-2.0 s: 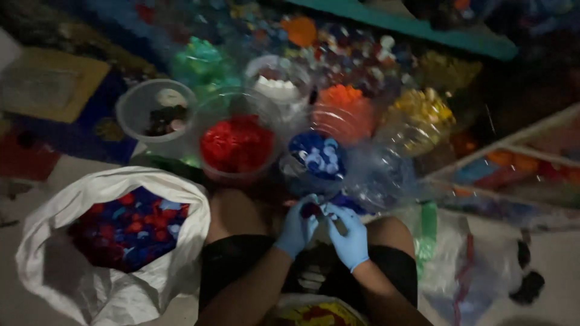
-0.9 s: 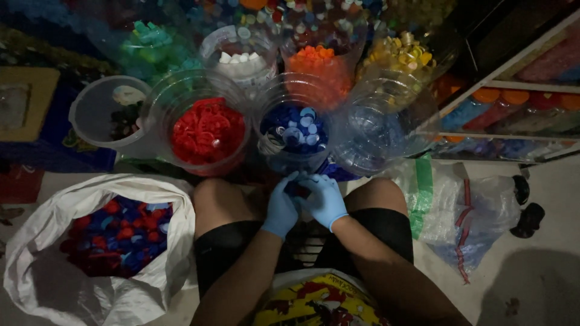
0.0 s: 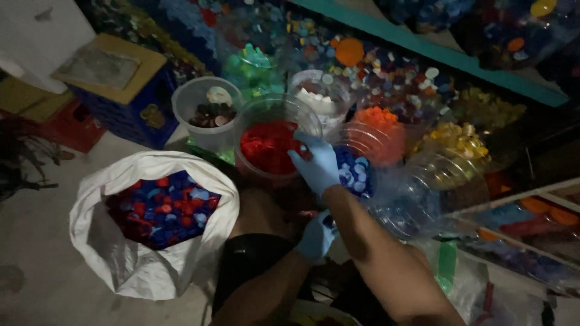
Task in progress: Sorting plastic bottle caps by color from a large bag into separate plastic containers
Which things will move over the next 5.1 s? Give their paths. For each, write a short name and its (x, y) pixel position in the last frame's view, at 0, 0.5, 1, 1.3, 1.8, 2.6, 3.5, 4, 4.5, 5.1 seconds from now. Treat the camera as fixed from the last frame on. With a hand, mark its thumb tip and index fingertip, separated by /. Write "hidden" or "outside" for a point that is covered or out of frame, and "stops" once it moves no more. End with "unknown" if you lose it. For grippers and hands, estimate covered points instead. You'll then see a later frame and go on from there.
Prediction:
small dark-handled knife: hidden hidden (363, 245) (353, 237) hidden hidden hidden (377, 229) hidden hidden
small handful of dark blue caps: (328, 221) (330, 220) (329, 222) (329, 226) (340, 222) (337, 219) (333, 226) (335, 227) (338, 219) (339, 223)
left hand: (339, 229)/(339, 216) (336, 220)/(337, 210) (329, 210)/(335, 212) (325, 210)/(336, 214) (335, 203)/(349, 206) (337, 204)/(345, 208) (333, 211)/(338, 214) (333, 208)/(343, 212) (331, 204)/(342, 203) (340, 210)/(344, 211)
right hand: (291, 152)/(298, 143) (296, 142)/(302, 131) (355, 244)/(355, 231) (342, 234)/(343, 226) (335, 233)/(342, 216) (339, 227)/(347, 212) (360, 153)/(369, 140) (369, 223)/(377, 208) (335, 230)/(343, 219) (342, 231)/(350, 218)

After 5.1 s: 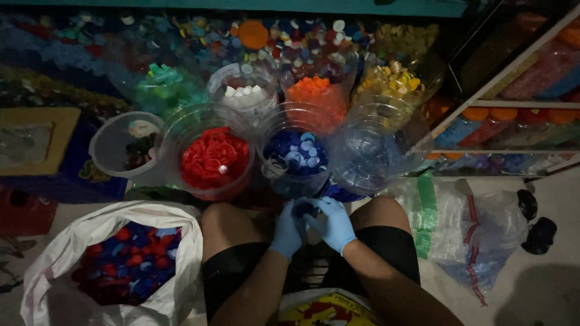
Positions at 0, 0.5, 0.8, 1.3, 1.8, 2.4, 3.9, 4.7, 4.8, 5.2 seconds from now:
small dark-handled knife: hidden hidden hidden (313, 136) (324, 223) hidden (307, 131) (339, 209) (341, 219) (317, 214)
blue bottle cap: hidden (309, 145) (296, 128) hidden hidden hidden hidden hidden hidden hidden
right hand: (305, 218)/(308, 202) (298, 149)/(301, 129) (292, 134)/(295, 121) (302, 139)/(307, 125) (317, 227)/(311, 217) (305, 218)/(307, 202) (297, 136)/(297, 133) (331, 201)/(330, 191) (329, 218)/(330, 208) (309, 219)/(309, 207)

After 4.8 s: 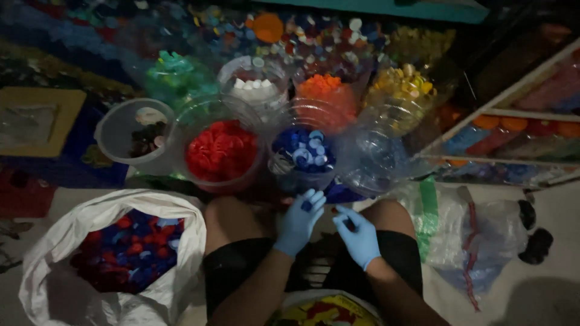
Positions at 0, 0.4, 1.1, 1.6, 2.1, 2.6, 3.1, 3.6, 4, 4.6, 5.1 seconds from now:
small dark-handled knife: (346, 222) (321, 215) (326, 217) (321, 132) (316, 121) (333, 226) (316, 218) (313, 224) (318, 225) (313, 221) (305, 225)
blue bottle cap: (306, 206) (311, 210) (314, 212) (310, 129) hidden hidden hidden hidden hidden hidden hidden
left hand: (305, 196)/(313, 191) (301, 196)/(317, 195) (304, 198)/(312, 201) (306, 204)/(309, 205) (308, 206)/(311, 206) (303, 203)/(311, 203) (242, 200)/(235, 189) (178, 258)/(173, 262) (150, 233)/(138, 234) (168, 239)/(156, 233) (146, 249)/(131, 242)
right hand: (335, 220)/(336, 209) (313, 219)/(314, 208) (316, 217)/(316, 209) (309, 136)/(312, 123) (307, 128)/(312, 115) (323, 226)/(321, 216) (312, 222)/(305, 217) (307, 227)/(305, 223) (313, 230)/(314, 224) (308, 227)/(306, 222) (301, 231)/(300, 223)

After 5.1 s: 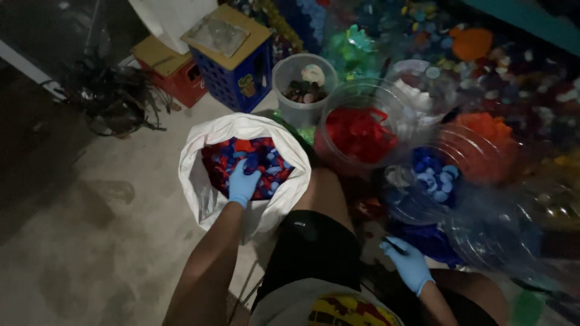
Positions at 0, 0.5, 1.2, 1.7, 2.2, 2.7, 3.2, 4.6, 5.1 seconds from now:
handful of red and blue caps: (250, 164) (254, 166) (280, 167) (418, 247) (431, 254) (409, 249) (404, 234) (411, 234) (408, 238)
blue bottle cap: hidden hidden hidden hidden hidden hidden hidden (439, 231) (474, 168)
left hand: (259, 173)/(252, 161) (262, 171)/(261, 167) (283, 182)/(283, 171) (427, 257)/(424, 242) (441, 247)/(433, 247) (404, 245)/(405, 241) (395, 219)/(409, 223) (404, 220)/(417, 218) (415, 217)/(420, 221)
right hand: (387, 248)/(388, 240) (389, 249)/(385, 241) (393, 243)/(388, 230) (432, 244)/(426, 233) (444, 250)/(434, 239) (425, 246)/(419, 237) (418, 241)/(433, 224) (444, 244)/(449, 233) (472, 173)/(479, 165)

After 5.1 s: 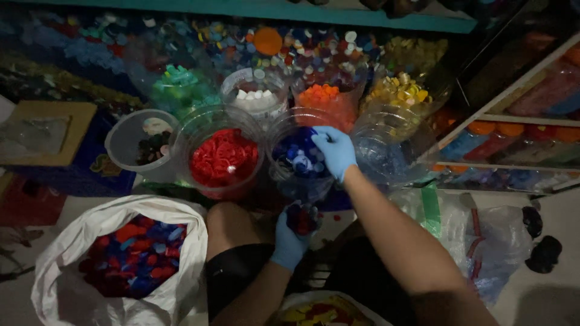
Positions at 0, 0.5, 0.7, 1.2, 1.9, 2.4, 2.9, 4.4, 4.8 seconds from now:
red bottle cap: hidden hidden hidden hidden hidden (316, 214) (272, 174) hidden hidden
left hand: (295, 199)/(303, 199) (291, 202)/(302, 197) (292, 201)/(303, 202) (299, 195)/(307, 197) (297, 192)/(303, 200) (297, 191)/(304, 194) (304, 209)/(302, 202) (289, 200)/(296, 202) (307, 200)/(307, 199)
right hand: (311, 139)/(312, 130) (312, 128)/(312, 120) (327, 139)/(326, 129) (324, 222)/(322, 205) (309, 232)/(308, 225) (324, 215)/(321, 211) (279, 176)/(277, 168) (331, 225)/(327, 218) (321, 216)/(323, 205)

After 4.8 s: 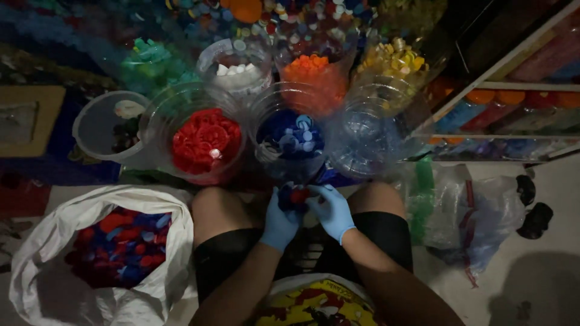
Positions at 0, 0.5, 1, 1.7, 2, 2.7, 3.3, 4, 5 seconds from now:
left hand: (291, 185)/(292, 184) (290, 181)/(296, 183) (282, 189)/(293, 186) (278, 183)/(285, 185) (276, 189)/(291, 182) (279, 186)/(290, 184) (280, 181)/(292, 184) (276, 185)/(289, 178) (276, 185)/(288, 181)
right hand: (307, 200)/(308, 189) (313, 196)/(313, 187) (289, 182)/(287, 176) (179, 126)/(186, 123) (188, 121)/(188, 114) (316, 214)/(313, 206) (300, 215)/(303, 202) (301, 158)/(304, 140) (317, 185)/(314, 174)

